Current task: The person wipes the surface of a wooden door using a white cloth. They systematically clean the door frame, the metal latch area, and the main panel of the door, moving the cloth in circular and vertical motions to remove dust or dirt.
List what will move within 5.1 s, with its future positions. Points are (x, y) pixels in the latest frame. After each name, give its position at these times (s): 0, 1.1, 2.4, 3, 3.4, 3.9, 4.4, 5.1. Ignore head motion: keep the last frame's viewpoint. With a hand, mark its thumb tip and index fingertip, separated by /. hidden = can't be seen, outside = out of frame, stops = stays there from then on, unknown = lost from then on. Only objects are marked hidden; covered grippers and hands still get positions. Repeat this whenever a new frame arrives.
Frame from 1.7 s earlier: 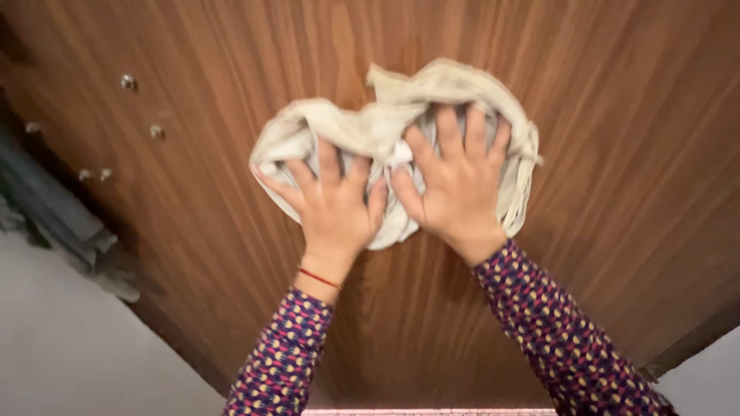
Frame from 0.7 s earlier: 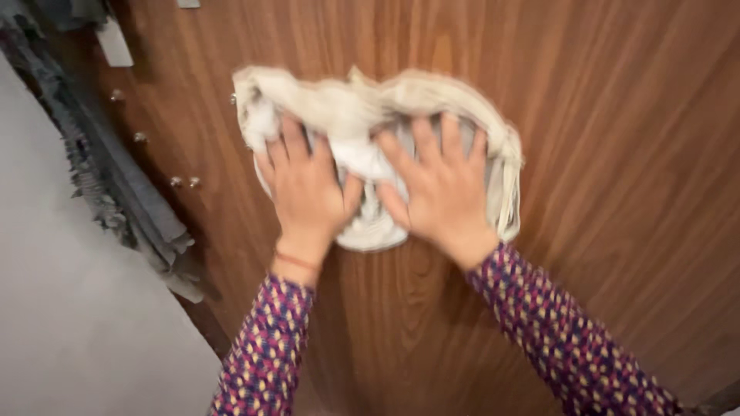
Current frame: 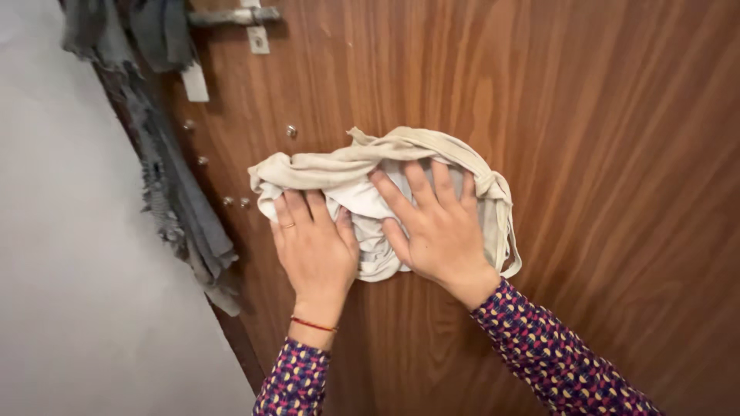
white cleaning cloth: (382, 196) (347, 75) outside (384, 67) (383, 72) (422, 144) (385, 298) (370, 194)
left hand: (345, 212)/(309, 184) (290, 130)/(261, 88) unknown
right hand: (384, 215)/(375, 166) (341, 58)/(341, 9) (458, 0)/outside (417, 80)/(405, 37) (405, 91)/(404, 54) (417, 177)/(426, 146) (391, 333)/(384, 303) (377, 218)/(372, 179)

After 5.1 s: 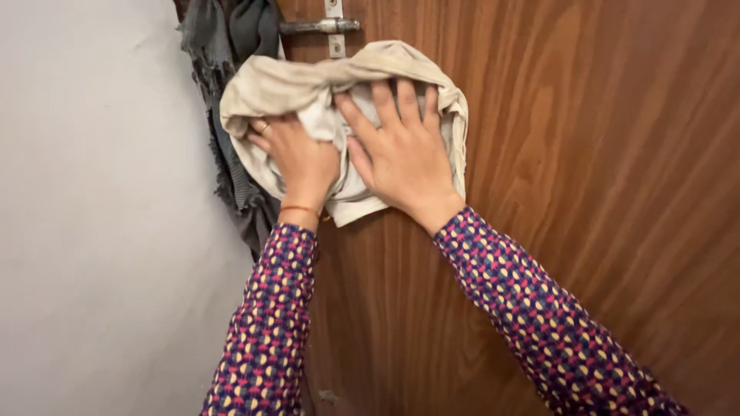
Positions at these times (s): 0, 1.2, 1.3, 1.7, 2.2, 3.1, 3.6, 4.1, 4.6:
white cleaning cloth: (345, 121) (385, 278) (400, 249) (405, 223) (452, 328) (485, 240) (484, 372) (494, 358) (526, 308)
left hand: (329, 117)/(289, 90) (379, 282)/(380, 270) (393, 252)/(386, 238) (399, 230)/(358, 199) (443, 342)/(429, 339) (466, 259)/(448, 228) (474, 380)/(461, 346) (499, 353)/(455, 304) (508, 323)/(476, 283)
right hand: (350, 146)/(344, 100) (400, 293)/(392, 272) (413, 265)/(409, 245) (415, 245)/(416, 214) (468, 342)/(472, 332) (493, 258)/(505, 242) (495, 381)/(503, 366) (518, 378)/(535, 361) (549, 309)/(562, 295)

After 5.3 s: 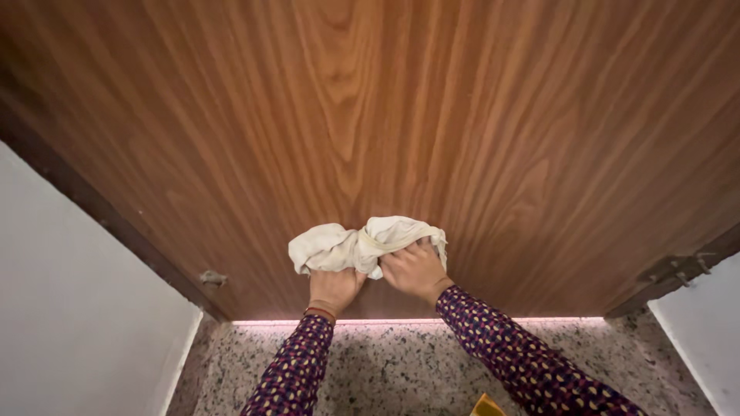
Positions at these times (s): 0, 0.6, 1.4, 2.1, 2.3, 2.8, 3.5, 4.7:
white cleaning cloth: (368, 246) (347, 206) (304, 264) (271, 277) (262, 276) (269, 300) (242, 265) (218, 291)
left hand: (370, 261)/(356, 235) (352, 235)/(321, 195) (295, 286)/(281, 291) (262, 291)/(248, 288) (244, 282)/(240, 285) (249, 279)/(246, 283) (231, 253)/(225, 243) (168, 261)/(168, 269)
right hand: (383, 264)/(383, 249) (363, 224)/(367, 210) (321, 285)/(306, 267) (288, 291)/(258, 272) (284, 298)/(254, 280) (295, 323)/(269, 304) (269, 284)/(246, 262) (272, 315)/(241, 301)

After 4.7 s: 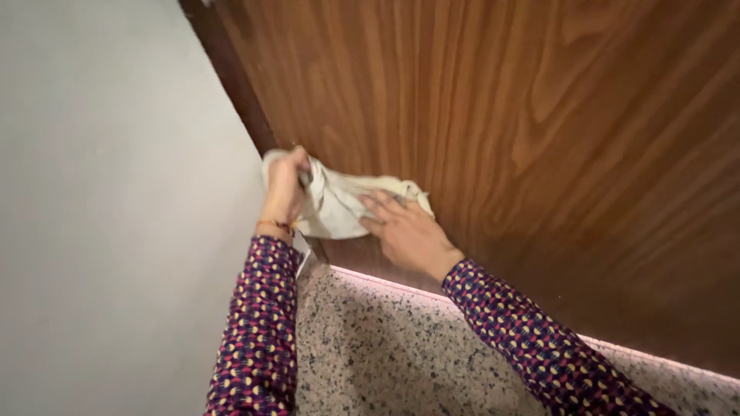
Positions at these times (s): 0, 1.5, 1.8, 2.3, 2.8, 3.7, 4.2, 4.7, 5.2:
white cleaning cloth: (342, 200) (370, 138) outside outside (325, 122) (360, 212) (369, 212) (369, 217) (376, 221)
left hand: (307, 160)/(305, 167) (365, 132)/(357, 115) outside outside (297, 107)/(268, 97) (333, 198)/(337, 206) (350, 193)/(345, 194) (330, 199)/(343, 211) (351, 205)/(344, 199)
right hand: (386, 239)/(364, 216) (408, 163)/(398, 126) (415, 1)/outside (372, 6)/outside (351, 153)/(338, 110) (388, 236)/(366, 204) (394, 243)/(378, 216) (396, 246)/(380, 217) (403, 245)/(390, 216)

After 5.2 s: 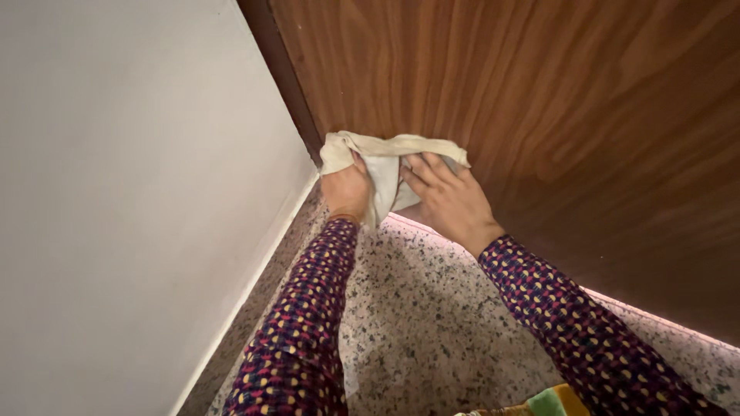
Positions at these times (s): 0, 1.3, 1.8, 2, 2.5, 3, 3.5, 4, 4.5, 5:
white cleaning cloth: (386, 170) (388, 180) (419, 189) (425, 204) (381, 189) (376, 182) (417, 213) (501, 253) (455, 238) (409, 186)
left hand: (355, 150)/(344, 142) (364, 164)/(365, 168) (421, 200)/(430, 188) (419, 198)/(432, 195) (358, 169)/(357, 167) (364, 164)/(363, 163) (414, 202)/(416, 201) (486, 225)/(496, 226) (426, 229)/(424, 226) (378, 174)/(369, 169)
right hand: (420, 201)/(405, 165) (413, 220)/(405, 187) (437, 228)/(430, 207) (445, 235)/(432, 211) (428, 229)/(410, 205) (412, 219)/(396, 198) (445, 248)/(430, 226) (533, 276)/(515, 256) (508, 265)/(488, 248) (468, 235)/(449, 209)

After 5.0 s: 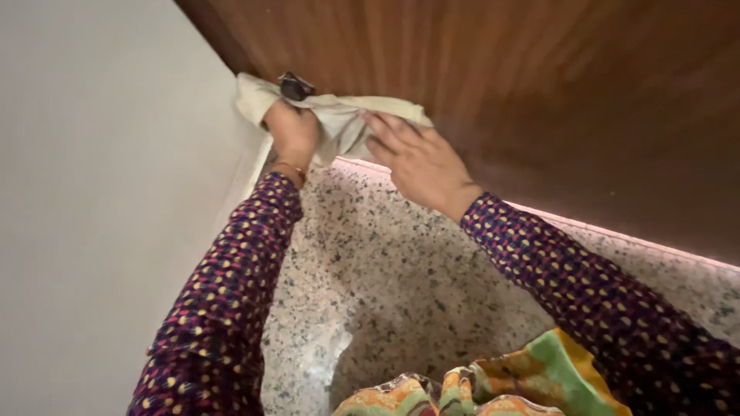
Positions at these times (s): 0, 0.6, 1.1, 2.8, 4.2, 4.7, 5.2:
white cleaning cloth: (333, 120) (337, 144) (348, 169) (546, 51) outside (544, 168) (629, 174)
left hand: (303, 110)/(294, 105) (317, 128)/(305, 124) (329, 171)/(326, 166) (502, 34)/(497, 69) outside outside (610, 189)/(699, 186)
right hand: (397, 169)/(373, 142) (393, 188)/(371, 162) (404, 208)/(384, 185) (494, 112)/(525, 53) (690, 61)/outside (543, 191)/(534, 180) (592, 203)/(596, 159)

